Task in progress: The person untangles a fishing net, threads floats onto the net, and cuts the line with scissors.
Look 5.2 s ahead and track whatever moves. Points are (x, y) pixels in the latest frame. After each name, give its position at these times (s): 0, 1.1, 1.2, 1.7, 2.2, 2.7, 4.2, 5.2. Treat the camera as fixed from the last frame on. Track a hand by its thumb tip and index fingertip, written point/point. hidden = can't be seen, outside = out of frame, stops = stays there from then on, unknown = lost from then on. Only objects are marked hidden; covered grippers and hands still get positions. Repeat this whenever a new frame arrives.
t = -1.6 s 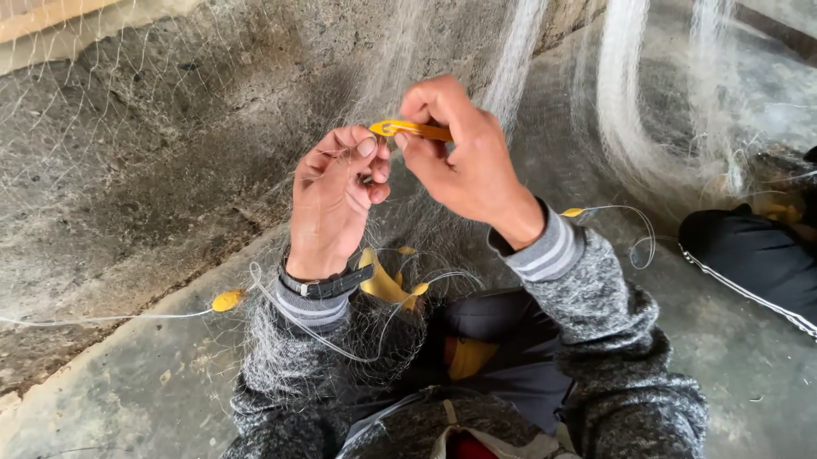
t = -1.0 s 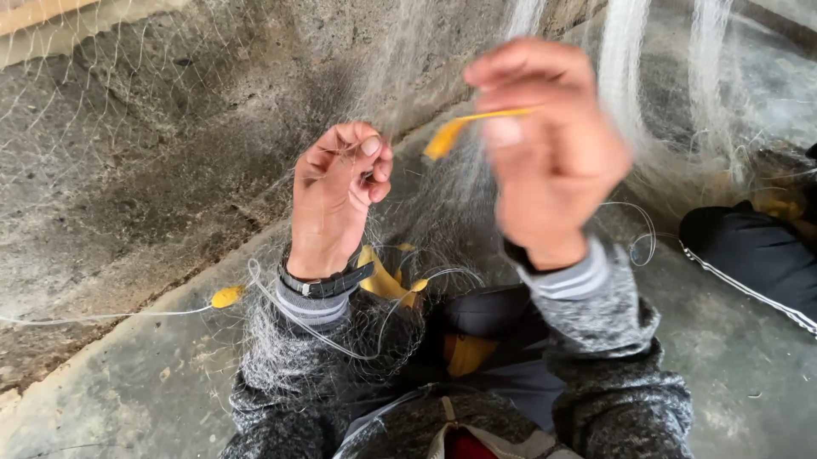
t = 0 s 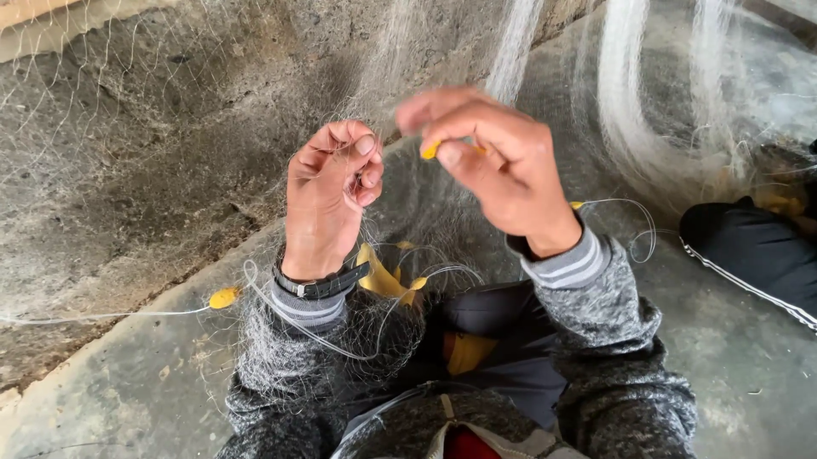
yellow netting needle: (434, 150) (396, 138) (397, 137) (405, 144) (409, 142) (405, 144) (484, 182) (489, 286)
left hand: (370, 143)/(365, 150) (368, 149)/(365, 152) (368, 149)/(365, 150) (368, 152)/(365, 155) (365, 149)/(362, 152) (370, 152)/(366, 150) (343, 145)/(356, 133) (380, 137)/(386, 137)
right hand: (442, 144)/(425, 149) (413, 130)/(408, 131) (412, 133)/(405, 131) (399, 138)/(393, 149) (397, 137)/(388, 142) (404, 152)/(396, 124) (473, 194)/(468, 183) (485, 280)/(456, 274)

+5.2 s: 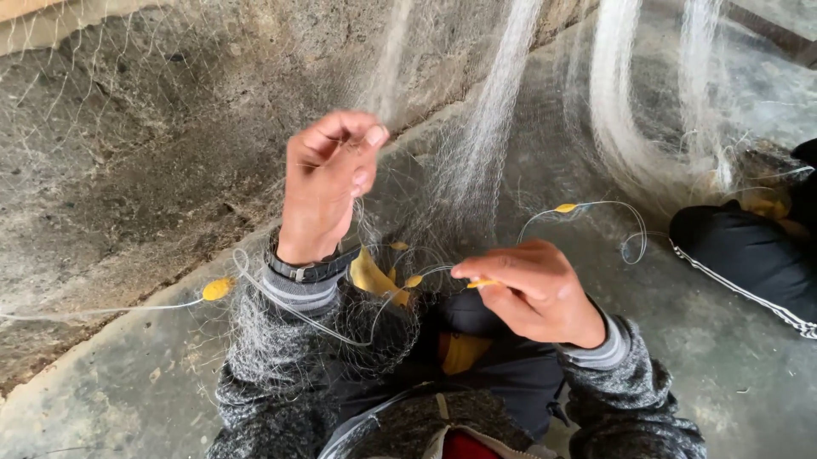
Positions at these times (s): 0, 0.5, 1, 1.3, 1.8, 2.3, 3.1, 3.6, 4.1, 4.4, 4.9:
yellow netting needle: (483, 283) (449, 298) (456, 291) (447, 302) hidden hidden (494, 439) stops
black-handled scissors: hidden hidden hidden hidden hidden hidden hidden hidden (636, 256) (449, 226) (411, 194)
clear nylon fishing net: (373, 159) (377, 157) (367, 162) (369, 166) (368, 157) (364, 165) (374, 181) (367, 174) stops
left hand: (375, 134)/(382, 135) (381, 130)/(383, 137) (350, 139)/(361, 151) (347, 143)/(366, 155) (350, 146)/(376, 136) (356, 154)/(378, 140) (369, 168)/(381, 156) (363, 158)/(375, 149) (367, 145)/(377, 136) (372, 146)/(380, 141) (372, 150)/(382, 148)
right hand: (479, 276)/(451, 270) (449, 288)/(409, 280) (456, 285)/(425, 280) (457, 293)/(423, 287) (492, 389)/(454, 383) (495, 390)/(483, 398) (587, 363)/(597, 351) (576, 366)/(590, 357) (607, 278)/(625, 267) (450, 251)/(461, 215) (418, 224)/(420, 187)

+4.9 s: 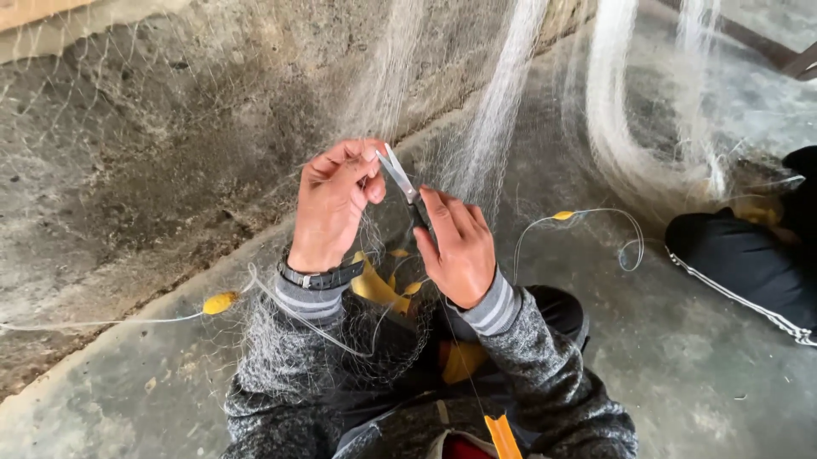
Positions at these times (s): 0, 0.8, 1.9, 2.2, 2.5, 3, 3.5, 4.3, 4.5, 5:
black-handled scissors: (412, 198) (411, 199) (430, 208) (423, 209) (417, 212) (414, 205) (411, 200) stops
left hand: (375, 153)/(385, 152) (367, 151)/(383, 143) (369, 156)/(379, 159) (367, 160)/(380, 159) (366, 158)/(379, 154) (364, 157)/(377, 151) (371, 164)/(383, 156) stops
right hand: (420, 227)/(421, 190) (419, 224)/(419, 190) (440, 231)/(436, 196) (433, 233)/(428, 199) (427, 236)/(420, 197) (422, 231)/(419, 192) (419, 226)/(418, 189) (420, 223)/(419, 185) (420, 223)/(419, 185) (428, 221)/(420, 185)

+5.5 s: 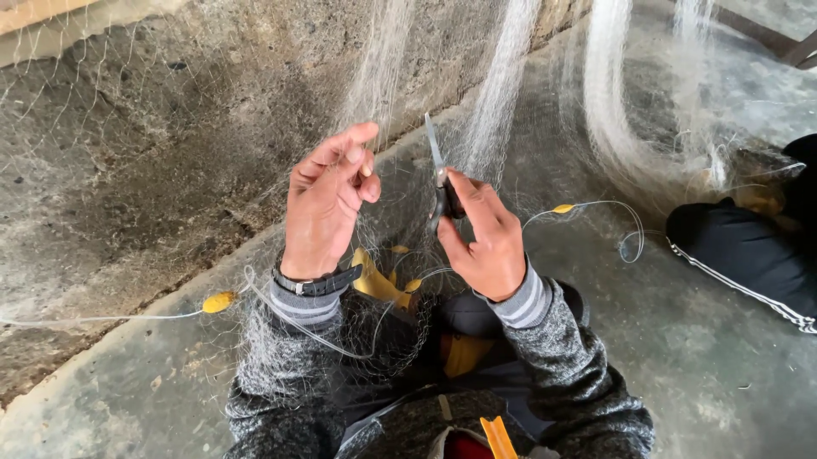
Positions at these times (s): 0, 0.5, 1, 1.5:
black-handled scissors: (440, 176) (426, 194) (430, 189) (427, 142)
left hand: (356, 151)/(372, 125) (359, 146)/(366, 125) (354, 146)/(366, 119) (317, 150)/(355, 164)
right hand: (447, 213)/(448, 170) (429, 242)/(430, 192) (433, 243)/(433, 187) (435, 204)/(417, 147)

